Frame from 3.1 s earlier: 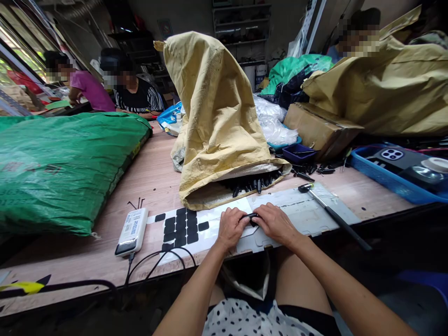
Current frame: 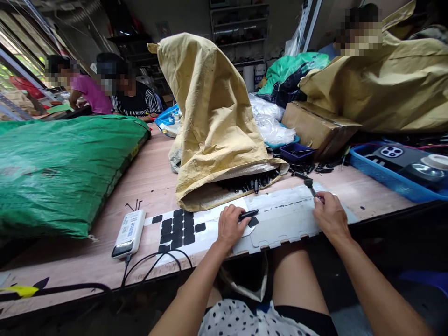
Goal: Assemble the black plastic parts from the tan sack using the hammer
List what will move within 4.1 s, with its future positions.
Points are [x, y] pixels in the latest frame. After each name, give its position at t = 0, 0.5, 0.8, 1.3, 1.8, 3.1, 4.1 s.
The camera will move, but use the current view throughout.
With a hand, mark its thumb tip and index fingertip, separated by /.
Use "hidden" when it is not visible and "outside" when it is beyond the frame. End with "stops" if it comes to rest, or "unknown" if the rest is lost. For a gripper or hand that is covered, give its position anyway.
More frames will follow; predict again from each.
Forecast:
small hammer with black grip: [327, 211] [275, 237] [275, 236] [316, 215] [331, 212] stops
black plastic part: [248, 214] [244, 215] [245, 215] [245, 211] [237, 205] [254, 235] [251, 239]
left hand: [249, 218]/[246, 214] [249, 219]/[246, 215] [249, 219]/[247, 215] [247, 215]/[245, 212] [239, 207]/[236, 203] [250, 236]/[251, 242] [255, 245]/[256, 239]
right hand: [315, 199]/[314, 195] [266, 225]/[255, 212] [266, 225]/[253, 211] [303, 202]/[298, 190] [304, 198]/[304, 188] [259, 235]/[263, 243] [259, 243]/[257, 239]

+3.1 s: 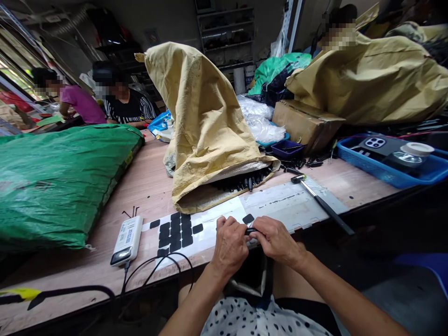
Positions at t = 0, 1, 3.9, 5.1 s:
black plastic part: hidden hidden [236, 220] [244, 212]
left hand: [246, 233]/[248, 239] [251, 241]/[251, 235] [235, 170]/[228, 163] [246, 212]/[249, 212]
right hand: [255, 231]/[258, 238] [254, 239]/[253, 235] [271, 197]/[269, 198] [272, 196]/[270, 198]

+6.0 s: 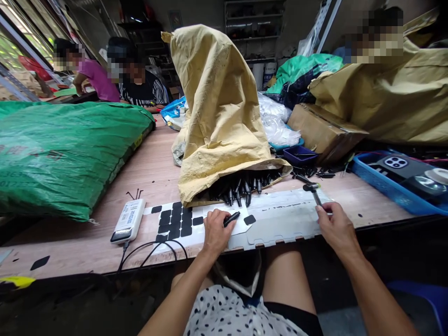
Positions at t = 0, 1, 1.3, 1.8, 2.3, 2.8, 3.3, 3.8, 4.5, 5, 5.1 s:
small hammer with black grip: [330, 219] [270, 250] [272, 248] [322, 222] stops
black plastic part: [231, 219] [239, 221] [240, 221] [241, 218] [243, 220] [241, 223] [242, 222] [244, 225] [241, 228] [242, 227] [243, 225]
left hand: [234, 222]/[232, 219] [241, 224]/[242, 221] [241, 225]/[241, 221] [242, 223]/[241, 218] [241, 225]/[240, 219] [237, 225]/[239, 225] [236, 218]/[239, 226] [238, 221]/[238, 230] [237, 224]/[240, 229] [239, 226]/[242, 229] [239, 225]/[242, 226]
right hand: [316, 208]/[319, 208] [260, 237]/[250, 222] [263, 235]/[254, 219] [307, 208]/[305, 203] [248, 225]/[250, 222] [247, 224]/[248, 230] [243, 230]/[249, 230] [243, 227]/[248, 232] [241, 230]/[245, 233] [242, 229]/[245, 233] [244, 230]/[246, 228]

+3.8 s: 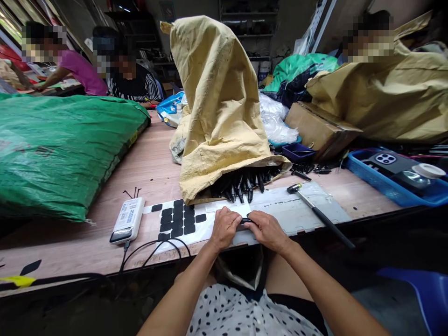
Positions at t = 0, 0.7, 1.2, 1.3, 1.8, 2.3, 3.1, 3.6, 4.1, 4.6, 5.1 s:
black plastic part: [246, 220] [244, 223] [245, 222] [246, 220] [255, 258] hidden hidden hidden hidden hidden hidden
black plastic part: hidden hidden hidden hidden hidden [260, 193] [248, 218] stops
left hand: [241, 217]/[241, 226] [241, 219]/[243, 225] [243, 221]/[245, 224] [242, 221]/[245, 221] [257, 262]/[259, 257] [259, 267]/[267, 252] [240, 218]/[244, 216] [236, 219]/[242, 217] [241, 221]/[244, 216] [243, 220]/[246, 218] [237, 218]/[243, 215]
right hand: [246, 222]/[251, 227] [244, 225]/[248, 228] [246, 225]/[249, 228] [248, 225]/[250, 224] [249, 198]/[255, 198] [261, 198]/[263, 199] [247, 223]/[248, 219] [245, 222]/[247, 221] [246, 222]/[247, 221] [247, 220]/[250, 224] [245, 222]/[251, 222]

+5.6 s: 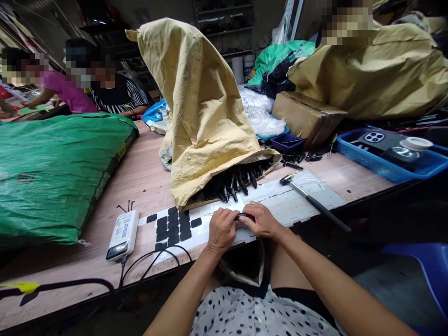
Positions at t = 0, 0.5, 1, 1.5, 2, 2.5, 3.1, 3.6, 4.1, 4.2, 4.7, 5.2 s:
small hammer with black grip: [314, 203] [314, 203] [314, 203] [314, 203] [314, 203] [314, 203] [314, 203] [314, 203] [314, 203] [314, 203] [313, 202] [301, 208]
left hand: [232, 219]/[239, 214] [233, 218]/[237, 214] [237, 217]/[240, 212] [236, 216]/[240, 214] [235, 215]/[239, 218] [236, 215]/[239, 221] [238, 216]/[239, 223] [236, 216]/[240, 221] [250, 267]/[250, 256] [254, 261]/[257, 255] [229, 194]/[222, 194] [240, 219]/[238, 214]
right hand: [240, 219]/[246, 222] [238, 221]/[242, 218] [238, 223]/[243, 220] [239, 219]/[243, 218] [240, 226]/[243, 220] [237, 223]/[243, 221] [239, 224]/[245, 224] [254, 206]/[248, 202] [253, 204]/[249, 204] [252, 205]/[249, 205] [297, 189]/[300, 184] [289, 201]/[293, 198]

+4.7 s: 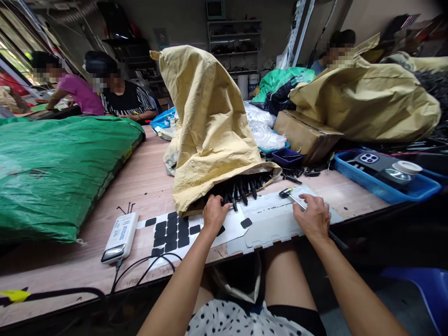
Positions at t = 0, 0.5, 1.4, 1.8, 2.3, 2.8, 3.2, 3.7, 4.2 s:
small hammer with black grip: [312, 217] [300, 222] [271, 247] [318, 219] stops
left hand: [230, 203]/[224, 202] [240, 229]/[238, 224] [239, 229]/[238, 224] [234, 229]/[236, 224] [235, 228]/[234, 224] [237, 228]/[237, 226] [238, 228]/[237, 226] [238, 227]/[239, 227] [236, 224]/[235, 235]
right hand: [296, 203]/[299, 198] [289, 214]/[292, 212] [265, 238]/[252, 223] [304, 207]/[301, 201] [245, 229]/[242, 222] [243, 230]/[243, 228] [242, 229]/[245, 229] [242, 227]/[246, 232] [239, 233]/[244, 228]

